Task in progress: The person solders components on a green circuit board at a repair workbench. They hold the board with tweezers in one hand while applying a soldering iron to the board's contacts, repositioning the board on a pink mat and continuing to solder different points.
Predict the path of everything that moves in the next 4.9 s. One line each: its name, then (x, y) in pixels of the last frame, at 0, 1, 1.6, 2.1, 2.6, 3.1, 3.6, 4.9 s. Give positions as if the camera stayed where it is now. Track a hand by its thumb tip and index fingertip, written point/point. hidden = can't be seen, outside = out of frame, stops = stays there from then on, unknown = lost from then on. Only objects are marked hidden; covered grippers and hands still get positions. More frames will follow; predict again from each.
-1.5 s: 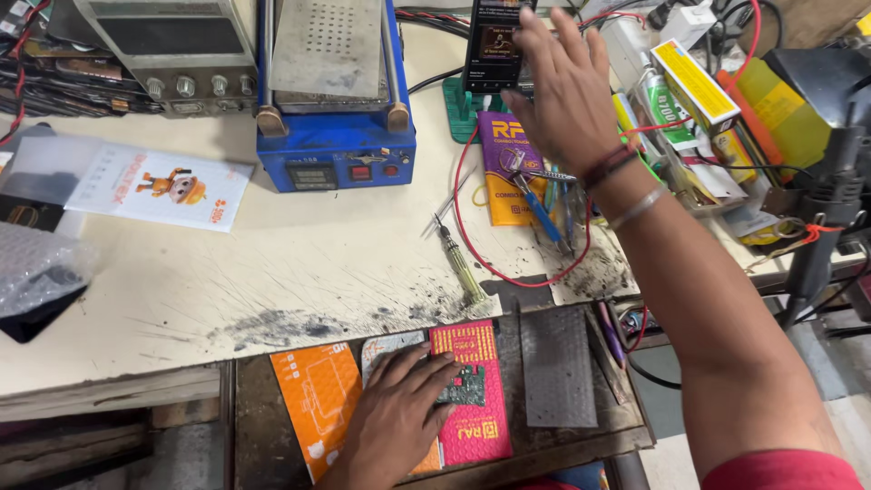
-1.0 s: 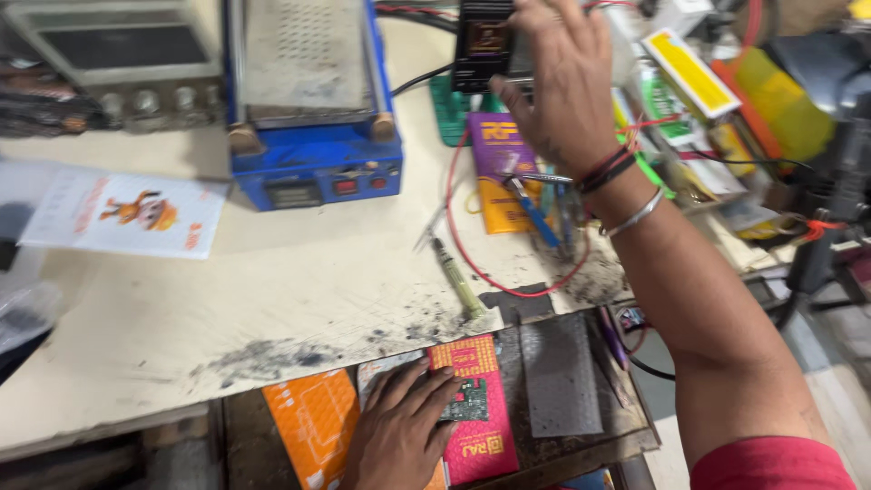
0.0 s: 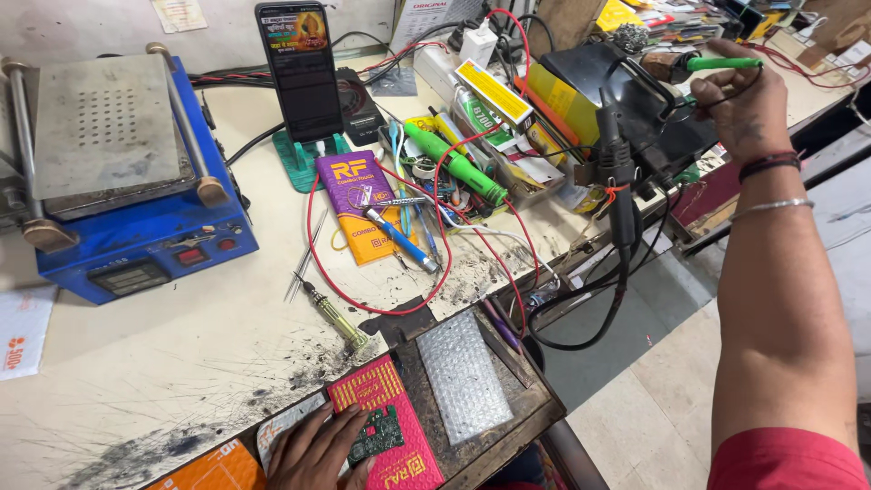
green-handled soldering iron: (708, 63) (715, 268) (619, 300) (535, 328) (515, 386) (478, 416) (470, 408) (469, 397)
green circuit board: (376, 434) (376, 434) (376, 434) (376, 434) (376, 434) (376, 434) (376, 434) (388, 416)
left hand: (379, 452)/(365, 401) (367, 454)/(359, 401) (366, 452)/(357, 400) (373, 447)/(360, 400) (374, 465)/(359, 421) (376, 464)/(357, 420) (373, 465)/(357, 410) (375, 460)/(361, 404)
right hand: (676, 58)/(695, 7) (707, 271)/(700, 268) (859, 25)/(846, 34) (546, 333)/(532, 315) (533, 379)/(528, 376) (493, 418)/(492, 407) (477, 412)/(477, 407) (474, 401)/(475, 394)

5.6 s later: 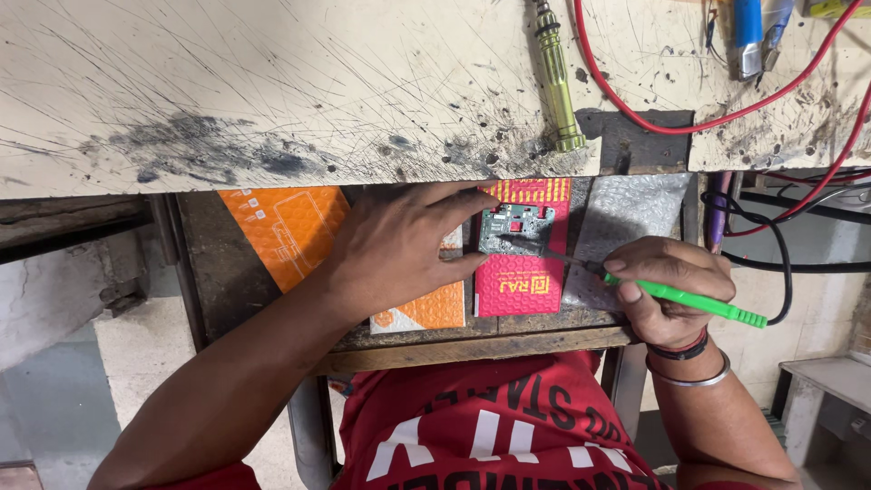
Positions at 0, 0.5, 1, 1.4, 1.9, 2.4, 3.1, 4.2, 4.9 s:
green-handled soldering iron: (633, 282) (628, 280) (622, 286) (625, 286) (631, 278) (632, 288) (635, 281) (589, 182) (650, 258)
pink padded packet (mat): (523, 256) (523, 256) (523, 256) (523, 256) (523, 256) (523, 256) (523, 256) (516, 187) (508, 249)
left hand: (481, 267)/(488, 199) (482, 266)/(489, 200) (478, 267)/(484, 202) (480, 268)/(487, 201) (481, 265)/(488, 199) (480, 267)/(485, 205) (481, 266)/(491, 207) (476, 245)/(495, 149) (465, 257)/(513, 183)
right hand: (622, 277)/(620, 268) (618, 276)/(613, 266) (616, 277)/(613, 267) (616, 277)/(613, 266) (621, 273)/(618, 265) (625, 278)/(621, 269) (629, 277)/(624, 269) (597, 135)/(593, 131) (656, 255)/(643, 242)

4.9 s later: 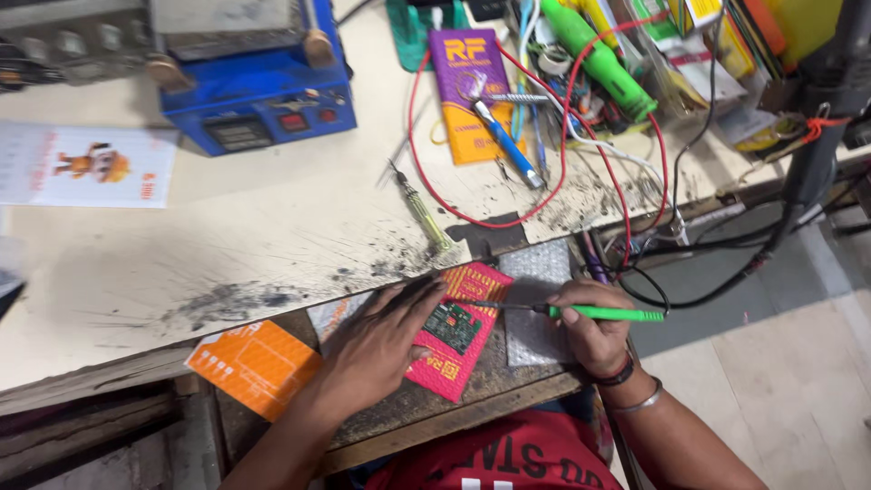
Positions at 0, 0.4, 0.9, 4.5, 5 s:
green-handled soldering iron: (565, 312) (581, 308) (573, 295) (566, 313) (569, 292)
metal tweezers: (392, 163) (392, 163) (416, 113) (303, 197) (303, 197)
left hand: (427, 350)/(441, 283) (428, 338)/(442, 314) (392, 132)/(379, 126) unknown
right hand: (566, 308)/(556, 302) (585, 309)/(572, 298) (566, 287)/(556, 279) (561, 308)/(555, 300) (558, 281)/(551, 269)

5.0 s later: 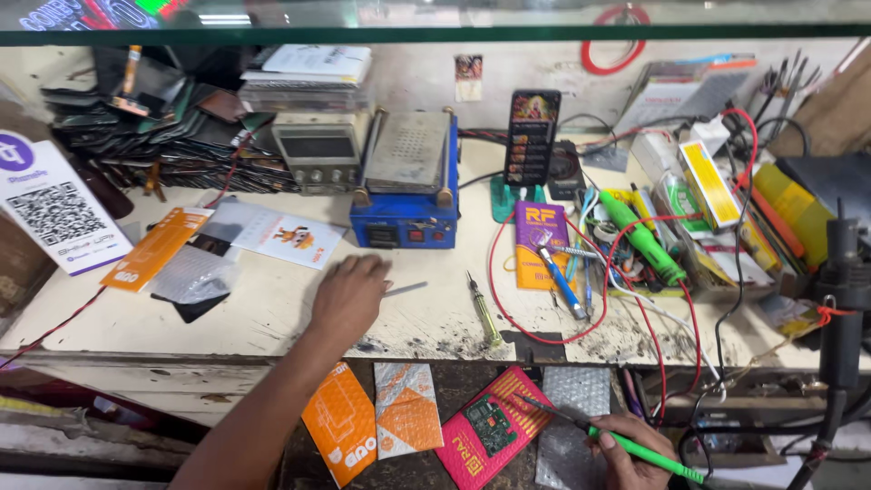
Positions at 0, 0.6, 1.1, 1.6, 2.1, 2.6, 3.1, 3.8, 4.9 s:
green-handled soldering iron: (610, 438) (616, 427) (625, 452) (616, 475) (601, 483) (608, 473) (627, 461) (644, 442) (646, 442)
green circuit board: (490, 423) (490, 423) (490, 423) (490, 423) (490, 423) (490, 423) (498, 440) (449, 330) (451, 334)
metal tweezers: (403, 289) (400, 280) (426, 366) (459, 408) (453, 397) (453, 387) (440, 367) (423, 337) (467, 476)
left hand: (388, 284)/(390, 260) (392, 290)/(388, 285) (451, 383)/(447, 376) (477, 426)/(467, 414) (467, 416)/(456, 408) (460, 408)/(456, 406) (484, 463)/(485, 409) (452, 355)/(423, 320) outside/(478, 448)
right hand: (599, 423)/(595, 410) (605, 404)/(599, 390) (625, 448)/(619, 437) (617, 474)/(617, 466) (590, 471)/(597, 471) (601, 464)/(606, 463) (629, 457)/(625, 447) (649, 438)/(641, 426) (648, 436)/(641, 423)

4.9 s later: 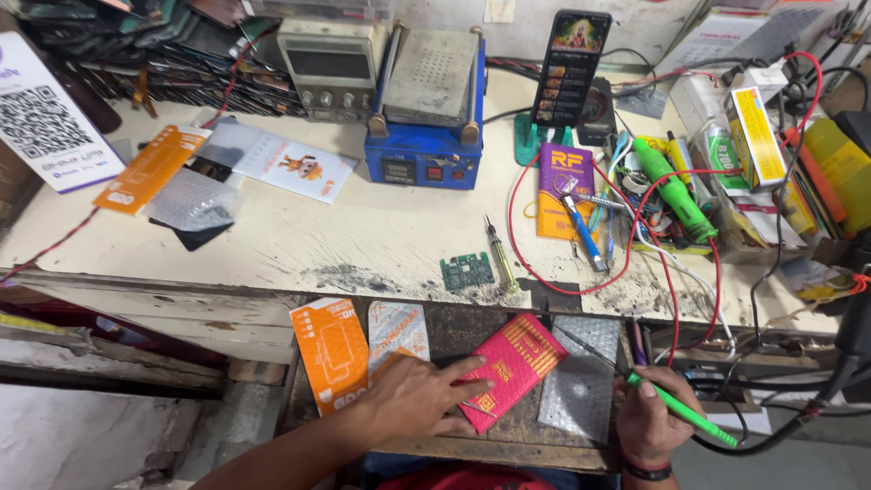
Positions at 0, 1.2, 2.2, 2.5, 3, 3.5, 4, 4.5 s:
green-handled soldering iron: (645, 387) (652, 406) (657, 404) (659, 408) (643, 409) (630, 407) (623, 410) (583, 408)
green circuit board: (467, 271) (467, 271) (470, 297) (469, 359) (493, 361) (493, 352) stops
pink padded packet (mat): (506, 372) (530, 373) (549, 379) stops
metal tweezers: (475, 407) hidden (477, 366) (477, 366) (477, 366) (461, 326) (460, 330) (452, 323)
left hand: (468, 438)/(482, 382) (518, 436)/(511, 390) (450, 319)/(465, 301) (450, 391)/(467, 370) (482, 402)/(477, 361) (476, 361)/(482, 366) (476, 364)/(482, 358) (471, 355)/(476, 351)
right hand: (648, 382)/(642, 370) (660, 405)/(656, 391) (664, 404)/(660, 390) (665, 407)/(665, 394) (642, 406)/(639, 395) (633, 404)/(631, 395) (624, 408)/(623, 400) (579, 400)/(580, 397)

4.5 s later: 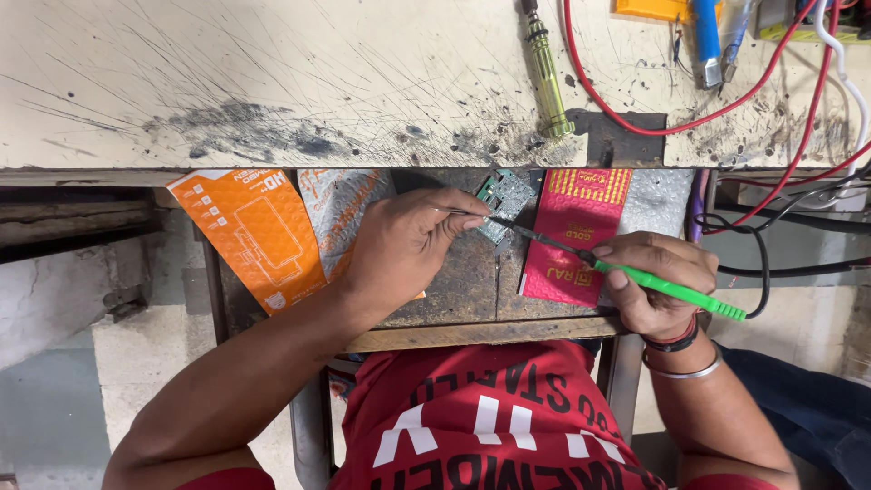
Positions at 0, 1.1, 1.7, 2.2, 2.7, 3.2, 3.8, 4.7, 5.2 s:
green-handled soldering iron: (615, 271) (602, 278) (600, 274) (601, 269) (597, 275) (599, 270) (598, 272) (589, 273) (590, 268)
right hand: (613, 264)/(612, 255) (596, 266)/(590, 261) (595, 261)/(591, 257) (595, 260)/(590, 256) (595, 261)/(590, 256) (592, 264)/(588, 262) (593, 263)/(586, 261) stops

